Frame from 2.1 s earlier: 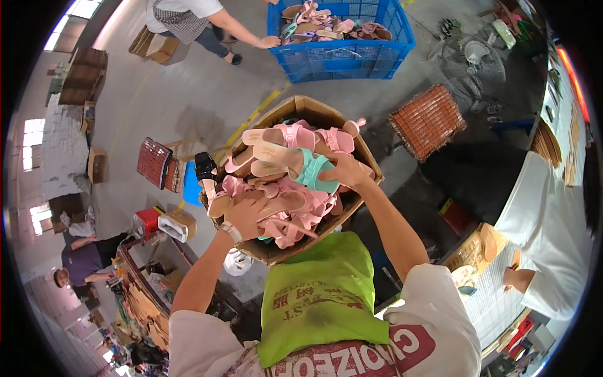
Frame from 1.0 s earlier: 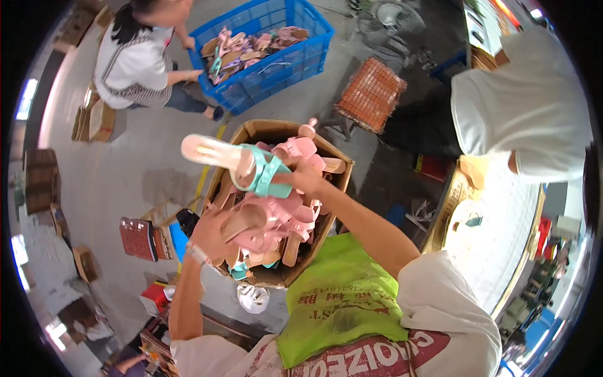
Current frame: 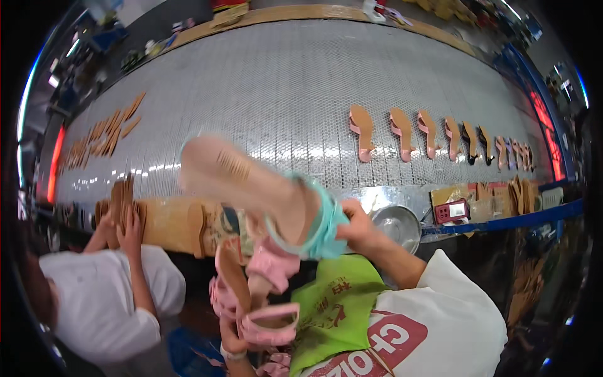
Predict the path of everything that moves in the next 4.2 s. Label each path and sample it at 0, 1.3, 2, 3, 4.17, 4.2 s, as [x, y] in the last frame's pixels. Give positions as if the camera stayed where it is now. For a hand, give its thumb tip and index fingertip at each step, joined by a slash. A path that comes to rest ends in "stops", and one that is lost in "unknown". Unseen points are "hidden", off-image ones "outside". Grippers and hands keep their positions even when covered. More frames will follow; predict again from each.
teal heeled sandal: [269, 200] [243, 112] hidden [238, 124] [235, 125] [232, 128]
pink heeled sandal: hidden [325, 144] [327, 126] [340, 127] stops
pink heeled sandal: hidden [270, 115] [284, 97] [306, 128] stops
pink heeled sandal: hidden [275, 123] [275, 123] [261, 148] [268, 138] [269, 138]
pink heeled sandal: hidden [222, 114] [222, 114] [222, 114] [212, 130] [210, 131]
left hand: [258, 333]/[237, 299] [259, 124]/[249, 108] [274, 106]/[279, 91] [262, 155]/[270, 133] [236, 143]/[227, 136] [231, 146]/[223, 138]
right hand: [324, 235]/[315, 226] [305, 167]/[307, 158] [330, 153]/[332, 155] [310, 152]/[310, 147] [274, 163]/[276, 156] [274, 163]/[277, 155]

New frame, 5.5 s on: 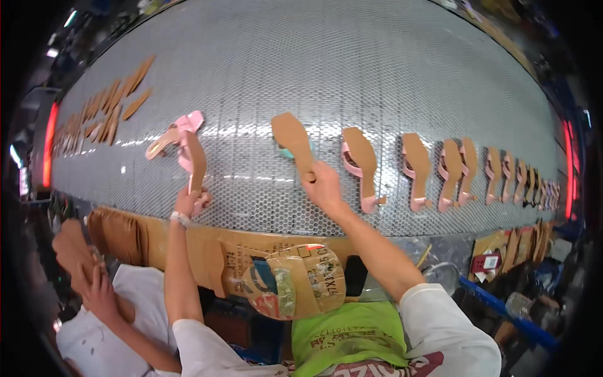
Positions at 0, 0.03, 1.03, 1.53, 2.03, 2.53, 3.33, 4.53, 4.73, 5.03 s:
teal heeled sandal: [294, 144] [299, 145] [333, 155] [344, 164] [340, 160] [375, 171] stops
pink heeled sandal: [192, 160] [198, 155] [249, 152] [381, 207] stops
pink heeled sandal: [172, 137] [172, 137] [172, 137] [184, 134] [206, 150] [342, 200] stops
left hand: [197, 194]/[196, 187] [203, 186]/[205, 180] [238, 172]/[233, 168] [173, 163]/[167, 154] [200, 176]/[204, 171] [245, 316]/[234, 304] outside outside outside outside
right hand: [305, 178]/[309, 175] [308, 176]/[313, 174] [314, 202]/[323, 200] [317, 216]/[321, 205] [319, 210]/[318, 199] [344, 266]/[346, 254] outside outside outside outside

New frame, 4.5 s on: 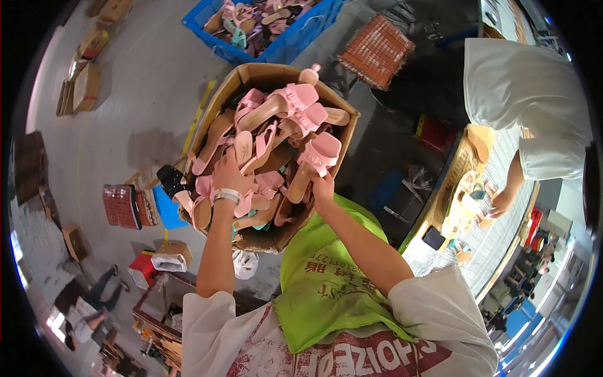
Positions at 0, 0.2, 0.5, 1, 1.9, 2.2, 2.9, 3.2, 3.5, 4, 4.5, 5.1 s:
pink heeled sandal: hidden hidden hidden hidden hidden hidden [502, 298] [497, 313] [491, 298] stops
pink heeled sandal: [314, 164] [311, 152] [312, 141] [331, 128] [493, 236] [490, 253] [490, 307] [477, 321] [476, 304] [465, 300] [485, 294] [485, 283]
pink heeled sandal: [264, 146] [265, 145] [268, 144] [288, 149] [498, 231] [510, 266] [527, 260] [522, 253] [516, 230] [511, 218] [506, 218] [506, 226]
black heeled sandal: hidden hidden hidden hidden [512, 232] [518, 271] [526, 274] [525, 263] [521, 240] [514, 231] [512, 228] [511, 234]
pink heeled sandal: [245, 174] [244, 165] [246, 166] [316, 194] [471, 256] [495, 281] [513, 264] [512, 251] [505, 228] [503, 214] [499, 213] [500, 221]
left hand: [247, 172]/[232, 147] [251, 168]/[237, 140] [253, 170]/[247, 147] [275, 184]/[265, 162] [489, 243]/[490, 209] [504, 280]/[509, 249] [526, 258]/[523, 251] [521, 248]/[520, 244] [515, 226]/[514, 221] [511, 213]/[510, 209] [505, 213]/[506, 208] [505, 220]/[506, 215]
right hand: [309, 172]/[310, 167] [312, 159]/[319, 157] [305, 152]/[331, 149] [336, 149]/[337, 148] [490, 230]/[492, 223] [489, 246]/[493, 239] [491, 303]/[494, 296] [481, 318]/[482, 315] [480, 305]/[480, 303] [468, 300]/[466, 297] [483, 292]/[482, 299] [487, 276]/[484, 277]

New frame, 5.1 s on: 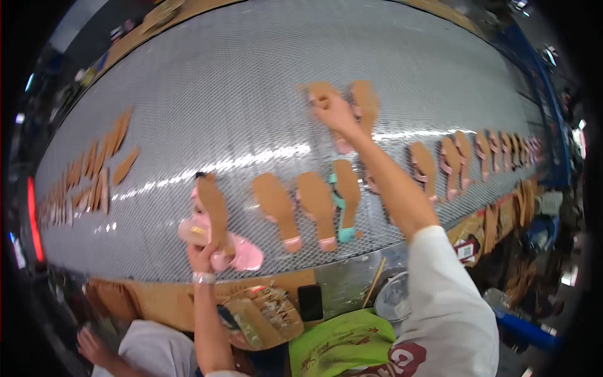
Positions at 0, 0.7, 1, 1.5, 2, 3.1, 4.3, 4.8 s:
pink heeled sandal: [327, 106] [341, 115] [341, 115] [341, 115] [341, 115] [341, 115] [341, 115] hidden
pink heeled sandal: [213, 215] [264, 179] [264, 161] [297, 113] [303, 115] [303, 115] [303, 115] hidden
black heeled sandal: [203, 178] [244, 145] [206, 153] [189, 173] [239, 189] [257, 128] [257, 128] hidden
pink heeled sandal: [224, 245] [241, 200] [213, 203] [198, 219] [201, 229] [202, 219] [247, 302] outside
left hand: [215, 243]/[205, 230] [247, 195]/[240, 187] [191, 190]/[192, 185] [176, 206]/[177, 201] [197, 217]/[199, 206] [187, 202]/[184, 188] [266, 252]/[260, 244] outside
right hand: [311, 116]/[316, 109] [251, 190]/[269, 157] [271, 176]/[275, 133] [296, 126]/[312, 102] [271, 194]/[259, 165] [261, 187]/[266, 183] outside unknown

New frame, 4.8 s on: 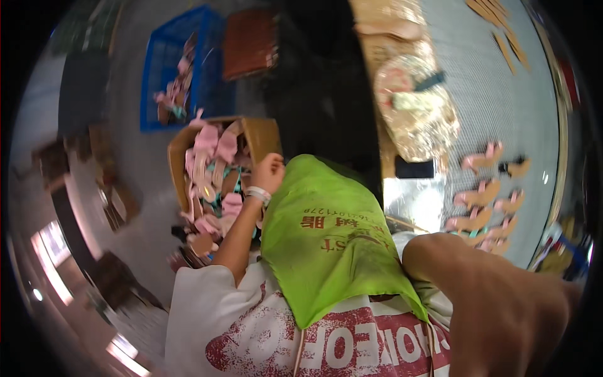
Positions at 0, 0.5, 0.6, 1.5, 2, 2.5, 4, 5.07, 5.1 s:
pink heeled sandal: hidden hidden hidden hidden [215, 155] [222, 152] [316, 117] [495, 146] [493, 146]
pink heeled sandal: hidden hidden hidden hidden [221, 171] [232, 169] [278, 127] [484, 121] [483, 120]
pink heeled sandal: hidden hidden hidden hidden hidden hidden [206, 166] [500, 95] [497, 93]
left hand: [283, 169]/[281, 163] [214, 204]/[203, 200] [206, 192]/[191, 187] [202, 189]/[187, 193] [197, 218]/[192, 213] [195, 222]/[186, 209] [188, 180]/[195, 161] [502, 97]/[500, 89] [498, 95]/[496, 87]

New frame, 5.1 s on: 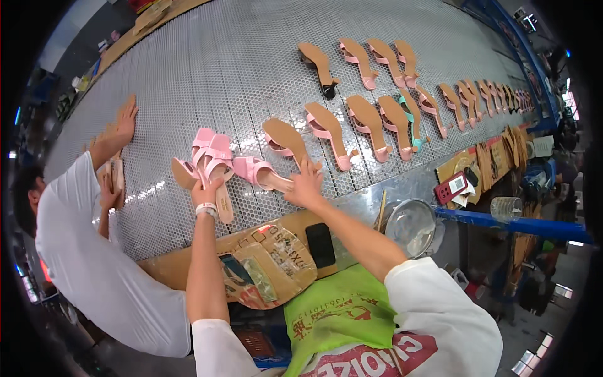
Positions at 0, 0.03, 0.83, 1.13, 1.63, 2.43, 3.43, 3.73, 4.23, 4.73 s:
pink heeled sandal: [262, 174] [262, 176] [285, 73] [288, 75] [283, 77] [268, 78] stops
pink heeled sandal: [220, 174] [220, 176] [224, 173] [224, 175] [223, 176] [247, 167] [254, 171] stops
pink heeled sandal: [203, 156] [204, 157] [203, 158] [203, 159] [202, 160] [226, 156] [220, 155] [214, 161] [207, 169] [204, 174]
pink heeled sandal: [186, 175] [187, 176] [184, 174] [183, 174] [183, 175] [201, 165] [184, 191] [182, 190] [171, 182] [167, 193]
left hand: [221, 181]/[212, 177] [221, 181]/[213, 179] [221, 182]/[209, 179] [221, 183]/[209, 180] [220, 185]/[208, 182] [241, 189]/[222, 175] [189, 215]/[190, 204] [202, 222]/[197, 216] [192, 208]/[190, 206] [176, 235]/[169, 226]
right hand: [289, 193]/[294, 182] [288, 196]/[292, 184] [274, 108]/[272, 110] [278, 110]/[272, 108] [273, 99]/[264, 98] [237, 178]/[246, 174] [221, 196]/[219, 188] [220, 199]/[216, 195] [219, 207]/[214, 202] [217, 210]/[214, 202]

